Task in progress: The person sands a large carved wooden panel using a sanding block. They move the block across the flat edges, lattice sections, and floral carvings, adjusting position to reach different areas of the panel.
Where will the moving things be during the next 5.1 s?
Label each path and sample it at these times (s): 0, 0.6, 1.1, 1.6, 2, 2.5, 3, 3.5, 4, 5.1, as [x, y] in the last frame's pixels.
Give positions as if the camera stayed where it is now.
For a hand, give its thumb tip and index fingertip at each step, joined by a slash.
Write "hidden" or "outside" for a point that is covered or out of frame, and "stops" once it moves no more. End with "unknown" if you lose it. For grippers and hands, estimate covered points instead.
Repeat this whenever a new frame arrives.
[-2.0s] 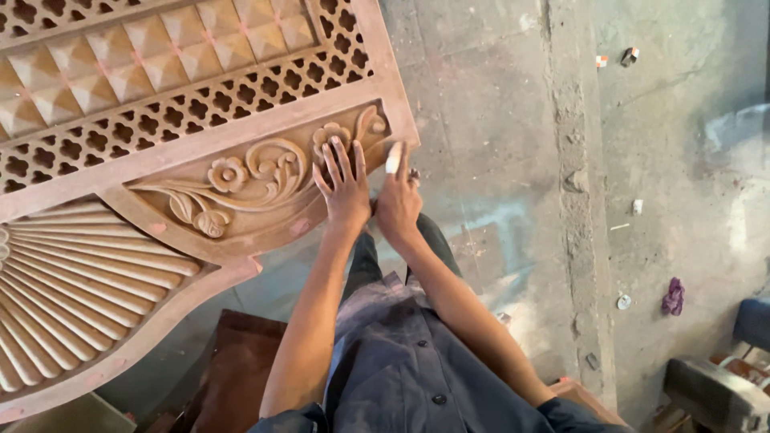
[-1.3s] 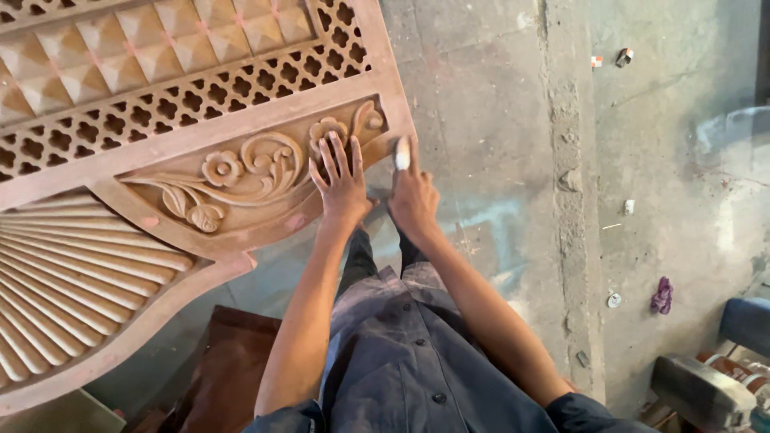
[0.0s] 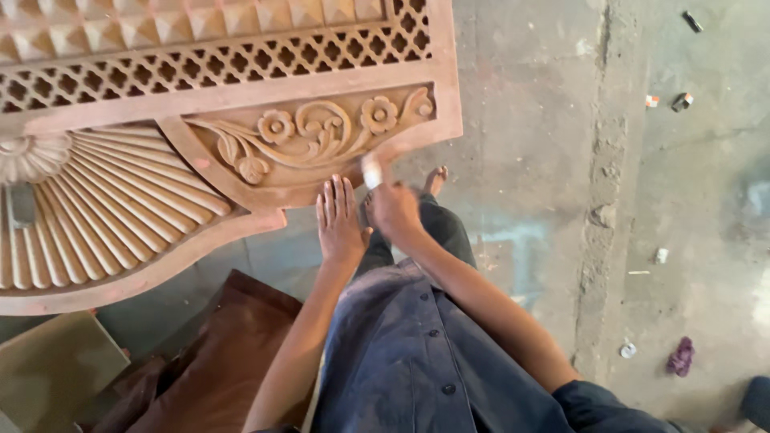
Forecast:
small grey piece of sandpaper: [371, 161] [442, 126] [381, 161] [404, 151] [365, 163] [384, 146] [359, 169] [355, 165] [345, 181] [322, 196]
left hand: [369, 230]/[343, 181] [377, 221]/[355, 176] [375, 203]/[365, 172] [372, 207]/[359, 174] [347, 230]/[324, 190] [327, 231]/[301, 190] [301, 224]/[301, 189] [269, 242]/[278, 199] [265, 248]/[271, 202] [284, 239]/[288, 196]
right hand: [387, 188]/[389, 153] [417, 174]/[427, 137] [399, 194]/[399, 165] [414, 181]/[414, 146] [382, 197]/[384, 188] [397, 182]/[397, 172] [381, 198]/[381, 188] [338, 209]/[344, 173] [338, 219]/[340, 214] [329, 226]/[332, 207]

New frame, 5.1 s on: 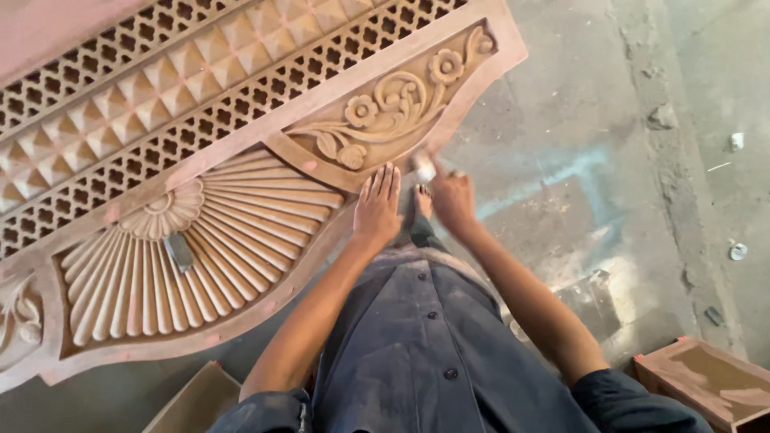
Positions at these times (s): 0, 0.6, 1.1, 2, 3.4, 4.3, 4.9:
small grey piece of sandpaper: [421, 158] [403, 173] [395, 172] [381, 178] [374, 187] [382, 197] [379, 197]
left hand: [400, 208]/[396, 164] [392, 225]/[387, 178] [368, 226]/[357, 189] [362, 245]/[344, 204] [355, 249]/[344, 209] stops
right hand: [436, 183]/[432, 164] [426, 199]/[417, 176] [412, 202]/[396, 177] [394, 199]/[382, 176] [382, 221]/[366, 187] [389, 227]/[378, 189] [386, 245]/[378, 201]

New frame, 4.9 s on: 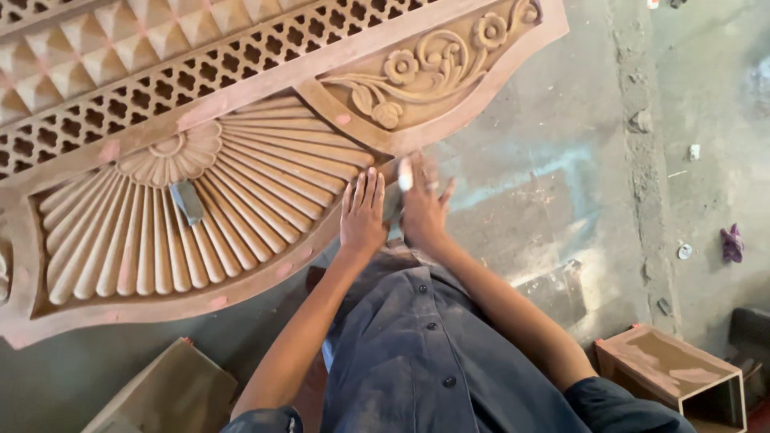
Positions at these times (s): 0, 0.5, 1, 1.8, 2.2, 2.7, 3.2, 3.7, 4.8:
small grey piece of sandpaper: [411, 162] [408, 161] [395, 142] [337, 116] [303, 81] [305, 88] [344, 114] [364, 129] [315, 91]
left hand: [385, 221]/[379, 176] [377, 214]/[374, 180] [324, 161]/[308, 139] [324, 166]/[304, 143] [324, 168]/[302, 142] [324, 165]/[302, 139] [324, 160]/[302, 136] [326, 161]/[304, 137] [327, 165]/[307, 140]
right hand: [413, 213]/[411, 166] [397, 209]/[405, 159] [383, 183]/[387, 141] [340, 159]/[335, 121] [308, 124]/[307, 90] [324, 128]/[315, 103] [354, 155]/[345, 118] [367, 167]/[358, 128] [335, 145]/[327, 106]

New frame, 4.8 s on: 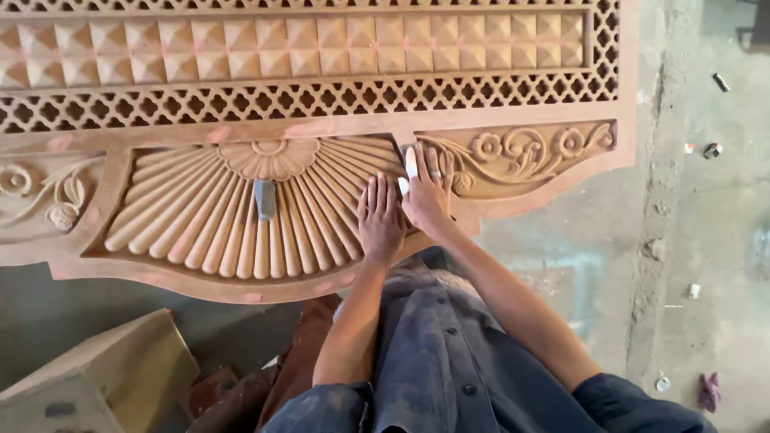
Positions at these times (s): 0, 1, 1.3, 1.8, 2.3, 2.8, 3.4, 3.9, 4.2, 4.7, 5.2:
small grey piece of sandpaper: [409, 143] [408, 148] [444, 193] [436, 187] [457, 214] [462, 222] [392, 275] [378, 278] [392, 264] [356, 274] [294, 306]
left hand: [397, 209]/[387, 182] [397, 209]/[385, 181] [398, 207]/[388, 181] [413, 221]/[396, 202] [465, 271]/[443, 261] [476, 263]/[464, 240] [417, 268]/[387, 267] [409, 271]/[374, 270] [425, 272]/[407, 253] [387, 284]/[363, 270] [334, 301]/[300, 294]
right hand: [408, 193]/[414, 159] [413, 194]/[416, 182] [435, 223]/[442, 190] [437, 217]/[434, 188] [462, 241]/[456, 211] [478, 246]/[461, 225] [486, 218]/[482, 194] [482, 217]/[477, 200] [485, 217]/[478, 202] [444, 224]/[440, 201] [433, 229]/[433, 201]

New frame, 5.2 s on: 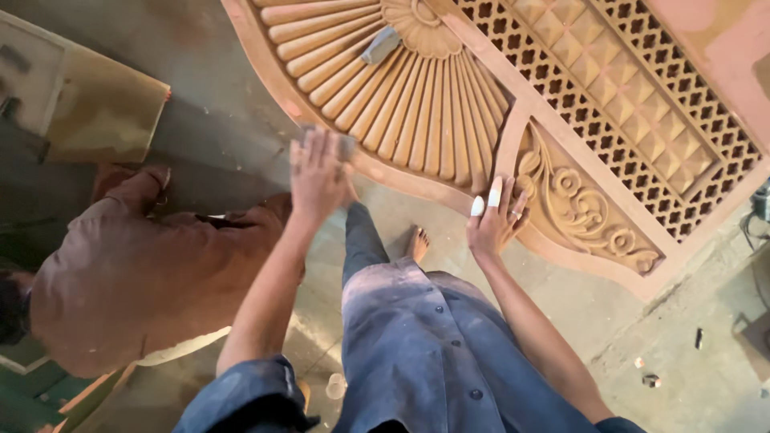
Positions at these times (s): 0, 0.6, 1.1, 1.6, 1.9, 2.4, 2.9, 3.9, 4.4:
small grey piece of sandpaper: [327, 143] [355, 160] [379, 187] [361, 170] [354, 173] [341, 171] [312, 147] [356, 172] [362, 187]
left hand: [357, 173]/[341, 139] [373, 196]/[362, 154] [369, 218]/[378, 177] [366, 199]/[365, 159] [361, 203]/[355, 162] [347, 206]/[356, 170] [344, 186]/[340, 151] [366, 202]/[364, 163] [343, 200]/[357, 170]
right hand: [478, 200]/[499, 180] [475, 198]/[498, 178] [441, 195]/[469, 175] [441, 194]/[472, 172] [442, 197]/[472, 175] [438, 194]/[471, 173] stops

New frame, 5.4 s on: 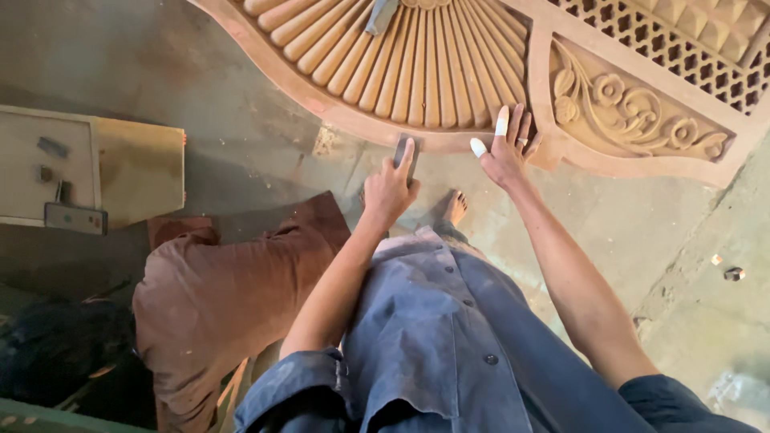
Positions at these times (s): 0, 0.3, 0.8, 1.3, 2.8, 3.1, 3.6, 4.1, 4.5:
small grey piece of sandpaper: [404, 153] [369, 143] [412, 143] [451, 149] [285, 104] [289, 126] [303, 76] [342, 116] [323, 102]
left hand: [395, 176]/[388, 133] [383, 170]/[376, 127] [413, 171]/[413, 134] [452, 174]/[461, 139] [303, 132]/[275, 90] [329, 168]/[301, 136] [304, 116]/[307, 80] [322, 139]/[338, 105] [304, 127]/[313, 91]
right hand: [472, 145]/[507, 109] [472, 146]/[507, 110] [511, 150]/[521, 128] [529, 157]/[569, 120] [445, 118]/[474, 100] [429, 113]/[460, 90] [413, 105]/[449, 82] [407, 100]/[439, 80] [392, 106]/[424, 86]

